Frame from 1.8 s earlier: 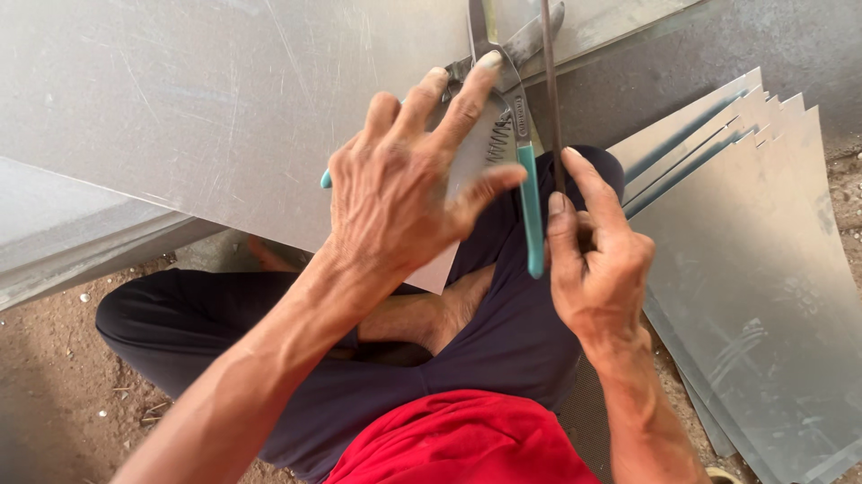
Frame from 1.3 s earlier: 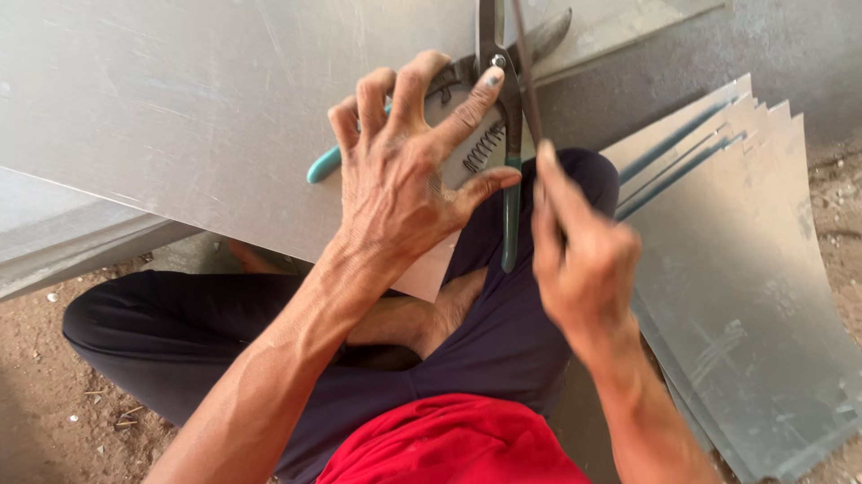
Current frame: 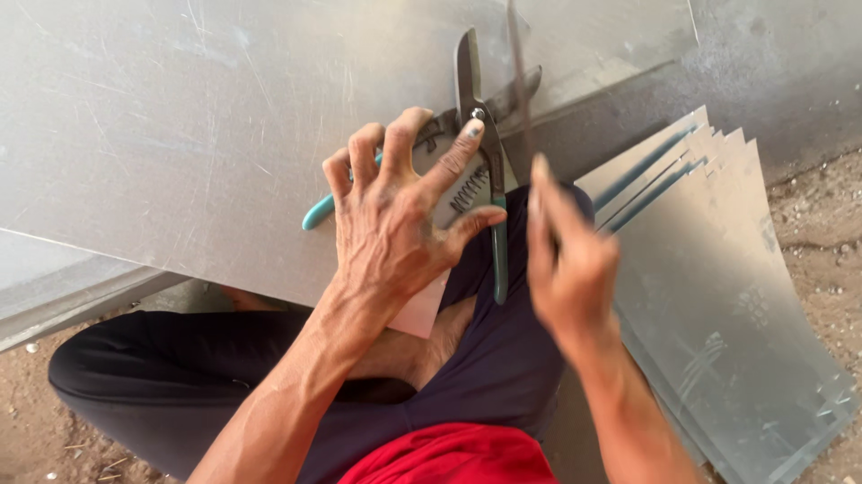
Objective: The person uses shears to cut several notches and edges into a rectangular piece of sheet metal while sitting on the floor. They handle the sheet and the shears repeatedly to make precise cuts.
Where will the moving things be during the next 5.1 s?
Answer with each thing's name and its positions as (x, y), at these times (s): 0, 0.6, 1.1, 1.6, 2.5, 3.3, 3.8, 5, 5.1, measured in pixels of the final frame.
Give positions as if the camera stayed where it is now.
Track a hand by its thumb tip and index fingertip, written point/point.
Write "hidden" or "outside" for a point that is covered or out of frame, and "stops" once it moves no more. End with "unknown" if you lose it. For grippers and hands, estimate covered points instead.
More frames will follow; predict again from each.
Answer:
tin snips with teal handles: (482, 137) (449, 152) (412, 135) (439, 152) (438, 154) (435, 143) (428, 160) (426, 146) (422, 155)
thin dark metal file: (523, 101) (628, 105) (534, 136) (481, 165) (483, 163) (496, 57) (569, 244) (504, 68) (571, 159)
left hand: (503, 224)/(474, 135) (485, 187)/(436, 138) (429, 189)/(415, 117) (412, 204)/(445, 161) (373, 208)/(440, 169) (375, 203)/(437, 159) (375, 198)/(431, 147) (381, 190)/(421, 141) (385, 181)/(395, 122)
right hand: (540, 205)/(547, 170) (542, 271)/(505, 271) (546, 251)/(540, 225) (510, 267)/(508, 229) (500, 256)/(499, 221) (514, 154)/(515, 119) (560, 329)/(571, 295) (528, 185)/(537, 159) (560, 249)/(572, 226)

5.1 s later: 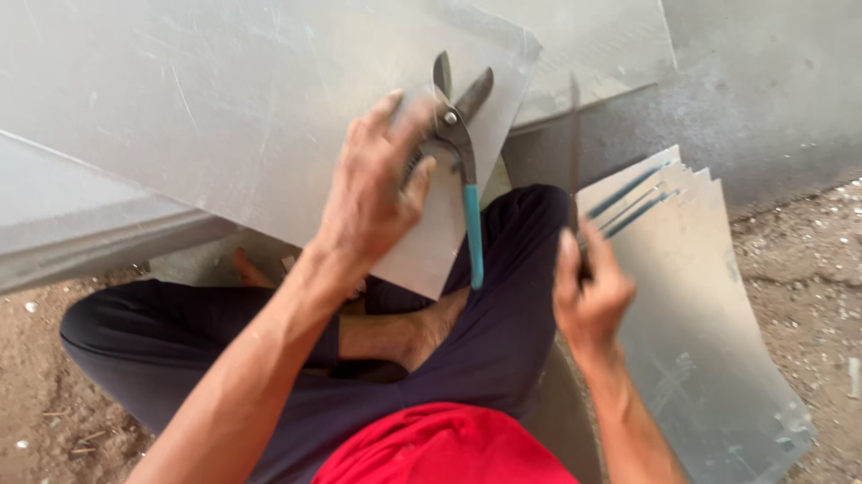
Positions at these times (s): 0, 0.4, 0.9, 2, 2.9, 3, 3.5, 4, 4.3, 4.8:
tin snips with teal handles: (455, 140) (481, 231) (530, 326) (624, 417) (556, 359) (554, 358) (504, 419) (409, 367) (431, 378) (428, 377)
thin dark metal file: (575, 168) (514, 321) (464, 395) stops
rectangular sheet of metal: (269, 108) (269, 108) (269, 108) (377, 166) (420, 209) (422, 208) (311, 213) (235, 241) (227, 251) (235, 254)
left hand: (419, 162)/(436, 108) (461, 270)/(471, 212) (443, 323)/(450, 326) (501, 278)/(508, 266) (532, 291)/(536, 282) (531, 289)/(536, 281) (380, 300)/(378, 291) (277, 357)/(288, 351) (280, 363)/(293, 359) (298, 377)/(310, 379)
right hand: (566, 238)/(576, 220) (529, 382)/(561, 330) (525, 415)/(503, 365) (569, 469)/(563, 445) (542, 438)/(528, 415) (540, 435)/(528, 420) (525, 472)/(515, 460) (444, 451)/(419, 386) (475, 458)/(438, 385) (471, 459)/(448, 420)

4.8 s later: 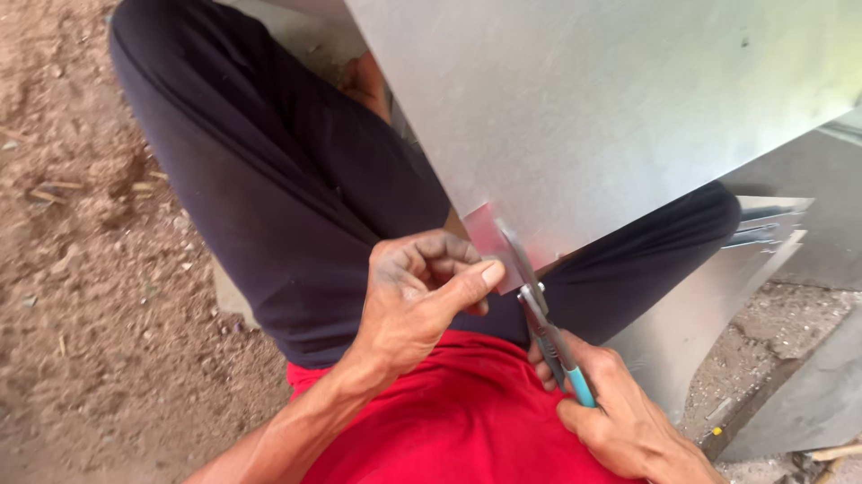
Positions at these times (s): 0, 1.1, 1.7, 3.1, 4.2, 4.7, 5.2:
tin snips with teal handles: (540, 315) (529, 298) (619, 324) (640, 362) (586, 356) (614, 314) (605, 299)
rectangular sheet of metal: (586, 94) (619, 79) (671, 72) (765, 138) (616, 85) (584, 50) (619, 73)
left hand: (494, 267)/(488, 272) (473, 287)/(468, 272) (622, 221)/(604, 194) (748, 296)/(723, 266) (608, 262)/(609, 232) (536, 206)/(525, 191) (572, 249)/(513, 195)
right hand: (571, 410)/(543, 362) (556, 385)/(549, 362) (573, 390)/(560, 365) (619, 432)/(599, 362) (578, 413)/(563, 397) (639, 393)/(605, 330) (654, 393)/(603, 320)

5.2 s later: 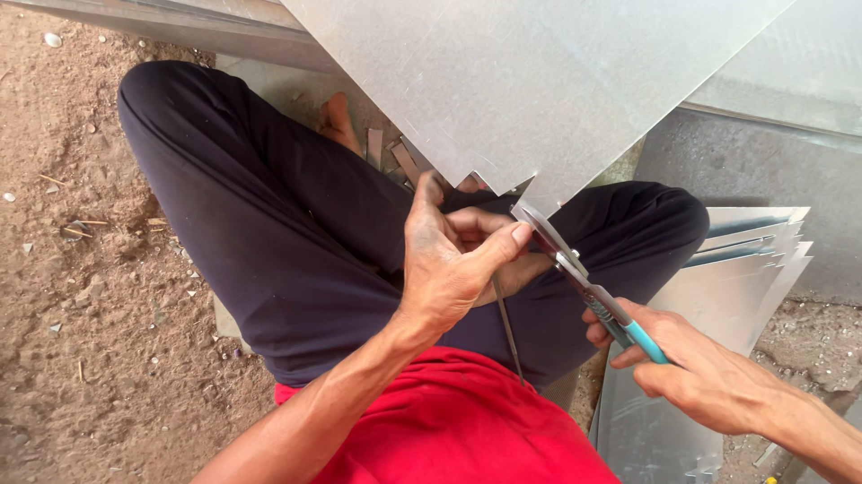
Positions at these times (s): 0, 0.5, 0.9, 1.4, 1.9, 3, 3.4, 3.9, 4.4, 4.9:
tin snips with teal handles: (589, 288) (575, 295) (586, 317) (529, 273) (495, 280) (480, 275) (552, 314) (571, 323) (566, 314) (559, 295)
rectangular sheet of metal: (525, 60) (528, 79) outside outside outside (529, 50) (417, 81) (485, 124) (463, 124) (403, 93)
left hand: (519, 225)/(469, 186) (520, 257)/(495, 202) (647, 247)/(638, 194) outside (307, 135)/(295, 117) (360, 96)/(361, 173) (507, 224)/(517, 226) (581, 247)/(584, 243) (569, 249)/(574, 246) (509, 225)/(499, 208)
right hand: (645, 376)/(593, 310) (626, 358)/(623, 351) (584, 365)/(582, 358) (541, 343)/(524, 338) (504, 357)/(486, 325) (492, 346)/(491, 342) (529, 403)/(504, 349) (545, 414)/(539, 322) (534, 386)/(525, 360) (586, 351)/(595, 333)

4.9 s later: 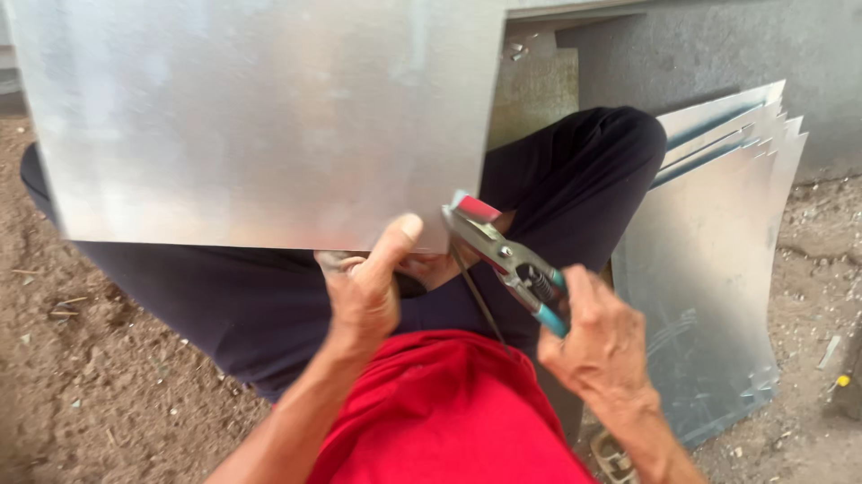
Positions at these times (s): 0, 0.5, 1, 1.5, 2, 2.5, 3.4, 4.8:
tin snips with teal handles: (512, 265) (584, 275) (563, 271) (555, 274) (456, 280) (438, 259) (546, 287) (459, 296)
rectangular sheet of metal: (263, 108) (299, 79) (438, 87) (432, 115) (264, 73) (250, 61) (325, 72) (479, 59)
left hand: (410, 215)/(401, 199) (474, 243)/(449, 207) (574, 202)/(570, 190) (557, 211)/(554, 200) (290, 271)/(264, 221) (290, 286)/(246, 231) (444, 231)/(451, 234) (367, 270)/(349, 232)
right hand: (548, 315)/(555, 295) (551, 347)/(541, 332) (537, 344)/(520, 315) (526, 345)/(514, 325) (490, 355)/(450, 293) (486, 334)/(458, 299) (543, 355)/(538, 347) (487, 352)/(484, 342)

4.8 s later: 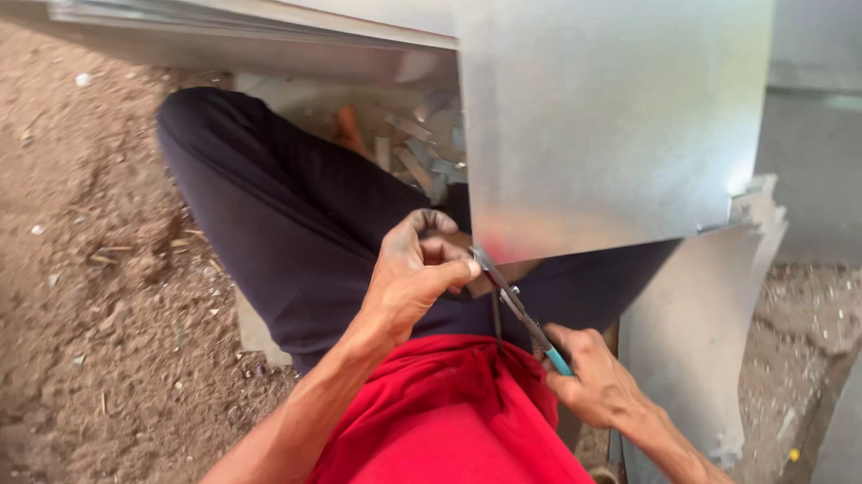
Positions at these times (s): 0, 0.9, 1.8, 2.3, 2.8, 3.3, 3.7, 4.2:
tin snips with teal handles: (523, 315) (562, 315) (640, 370) (640, 370) (621, 360) (583, 357) (599, 341) (702, 159)
thin dark metal file: (497, 316) (497, 316) (497, 316) (526, 318) (523, 271) (615, 348) (606, 346) (816, 159)
rectangular sheet of metal: (613, 108) (592, 101) (717, 336) (714, 387) stops
left hand: (470, 267)/(453, 231) (458, 253)/(456, 259) (738, 338)/(713, 342) (556, 253)/(528, 226) (543, 231)/(533, 206) (562, 345)/(546, 334) (612, 365)/(608, 331) (708, 159)/(691, 155)
right hand: (553, 369)/(548, 361) (585, 328)/(584, 298) outside (675, 381)/(682, 373) (602, 362)/(613, 346) (622, 392)/(630, 384) (603, 372)/(600, 359) (766, 250)/(762, 213)

